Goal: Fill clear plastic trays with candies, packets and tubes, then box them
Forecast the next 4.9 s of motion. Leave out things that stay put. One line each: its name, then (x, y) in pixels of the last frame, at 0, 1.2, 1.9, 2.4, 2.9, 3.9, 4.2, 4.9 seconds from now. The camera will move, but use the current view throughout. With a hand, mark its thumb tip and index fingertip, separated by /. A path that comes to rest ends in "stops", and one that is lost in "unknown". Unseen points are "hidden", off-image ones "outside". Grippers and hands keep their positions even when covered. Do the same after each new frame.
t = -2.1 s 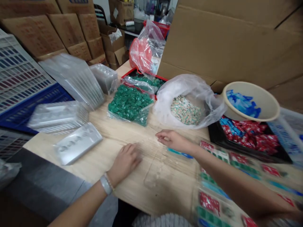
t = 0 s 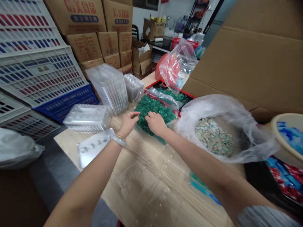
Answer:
green wrapped candy: hidden hidden (180, 152) (183, 155) (177, 144) (182, 146) stops
green wrapped candy: hidden hidden hidden hidden hidden (180, 159) (196, 161) (191, 167)
left hand: (139, 118)/(141, 114) (155, 117)/(157, 111) (179, 154)/(181, 149) (183, 159)/(181, 166) (176, 164)/(177, 159) (180, 162)/(187, 160) (176, 155)/(177, 158) (194, 169)/(186, 172)
right hand: (148, 120)/(146, 120) (171, 112)/(174, 112) (183, 155)/(181, 152) (184, 155)/(182, 152) (174, 145)/(176, 146) (186, 162)/(187, 161) (207, 164)/(204, 164) (190, 165)/(191, 168)

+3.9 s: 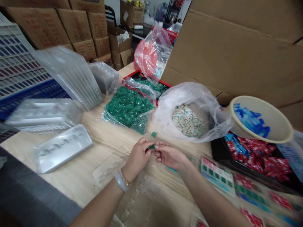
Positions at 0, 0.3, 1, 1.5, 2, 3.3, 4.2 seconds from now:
green wrapped candy: (151, 147) (164, 146) (160, 152) (153, 137) stops
green wrapped candy: hidden hidden hidden hidden (150, 146) (158, 150) (152, 144)
left hand: (152, 149)/(159, 146) (147, 144)/(149, 146) (161, 153)/(156, 157) (145, 144)/(148, 145) (150, 150)/(149, 142) (158, 146)/(157, 152) (149, 146)/(148, 148)
right hand: (156, 148)/(158, 148) (171, 147)/(171, 148) (159, 150)/(161, 153) (156, 141)/(152, 139) (154, 148)/(149, 144) (157, 153)/(152, 147) (154, 147)/(151, 145)

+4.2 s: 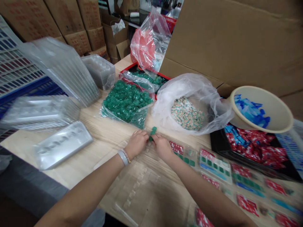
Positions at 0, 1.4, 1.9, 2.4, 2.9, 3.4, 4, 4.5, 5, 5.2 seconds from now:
green wrapped candy: hidden (142, 100) (137, 111) (149, 144) hidden hidden hidden hidden (148, 144) (148, 144)
green wrapped candy: hidden hidden hidden hidden (139, 123) (147, 144) (146, 144) (147, 145) (139, 135) (146, 141)
left hand: (148, 140)/(147, 142) (130, 102)/(131, 98) (139, 110)/(138, 113) (138, 110)/(139, 111) (138, 124)/(140, 122) (144, 147)/(149, 140) (147, 148)/(148, 140) (147, 146)/(150, 142) (141, 134)/(143, 136) (148, 143)/(149, 139)
right hand: (154, 141)/(150, 139) (143, 100)/(142, 96) (138, 108)/(137, 106) (151, 146)/(148, 145) (150, 135)/(148, 127) (152, 143)/(150, 142) (148, 144)/(149, 145) (157, 118)/(156, 120) (151, 120)/(145, 114) (149, 146)/(144, 142)

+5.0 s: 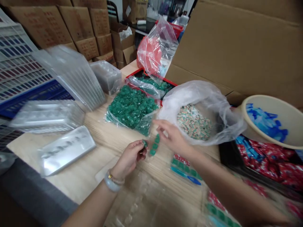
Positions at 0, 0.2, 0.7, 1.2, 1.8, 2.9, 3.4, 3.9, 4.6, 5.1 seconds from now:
green wrapped candy: (145, 144) (152, 150) (154, 159) (150, 157) hidden (151, 157) stops
green wrapped candy: hidden hidden hidden hidden (149, 169) (150, 178) (148, 184) (149, 179) (149, 177) (151, 181)
left hand: (148, 143)/(150, 145) (155, 154)/(155, 149) (151, 158)/(154, 162) (146, 161)/(146, 167) (152, 180)/(154, 167) (145, 203)/(147, 196) (144, 202)/(145, 196) (144, 202)/(144, 196) (144, 202)/(144, 197) (143, 204)/(151, 189)
right hand: (158, 129)/(152, 122) (155, 158)/(150, 152) (155, 162)/(156, 158) (150, 162)/(148, 161) (152, 179)/(148, 176) (154, 189)/(152, 185) (152, 194)/(147, 190) (151, 187)/(149, 185) (149, 185)/(148, 185) (154, 195)/(154, 199)

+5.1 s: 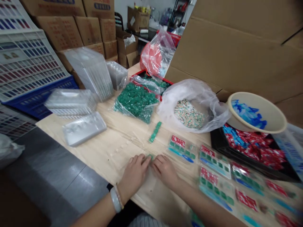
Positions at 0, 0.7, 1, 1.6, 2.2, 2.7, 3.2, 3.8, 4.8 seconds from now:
green wrapped candy: hidden hidden hidden (144, 122) (150, 176) (146, 163) stops
green wrapped candy: hidden hidden hidden hidden hidden hidden hidden (131, 177) (134, 148)
left hand: (145, 169)/(152, 158) (136, 106)/(136, 105) (132, 95)/(133, 94) (143, 123)/(142, 122) (149, 171)/(150, 180) (137, 169)/(142, 164) (142, 170)/(143, 176) (133, 180)/(136, 170) (135, 146)/(136, 148)
right hand: (154, 163)/(154, 167) (143, 107)/(141, 105) (146, 103)/(146, 100) (145, 123)/(145, 123) (152, 183)/(149, 178) (148, 167)/(148, 165) (145, 176)/(142, 172) (145, 177)/(141, 170) (134, 149)/(131, 145)

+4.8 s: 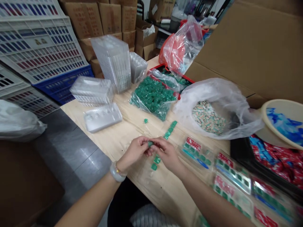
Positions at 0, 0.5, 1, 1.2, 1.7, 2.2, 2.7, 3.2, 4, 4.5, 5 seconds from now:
green wrapped candy: (150, 144) (150, 172) stops
green wrapped candy: (146, 120) (146, 120) (147, 120) (145, 118) (143, 124) (151, 118) (149, 130) (143, 137) (141, 135) stops
left hand: (153, 141)/(153, 144) (141, 181)/(151, 169) (148, 121)/(147, 118) (148, 119)/(148, 117) (147, 119)/(147, 117) (152, 116)/(153, 113) (148, 128)/(151, 128) (138, 141)/(140, 136) (139, 136)/(141, 134) (147, 139)/(150, 137) (156, 150)/(158, 143)
right hand: (152, 145)/(149, 141) (152, 179)/(150, 176) (160, 150)/(160, 144) (161, 108)/(158, 106) (158, 101)/(155, 99) (153, 114)/(154, 118) (150, 125)/(152, 131) (144, 134)/(145, 133) (144, 137)/(140, 136) (148, 142)/(147, 145) (155, 148)/(156, 150)

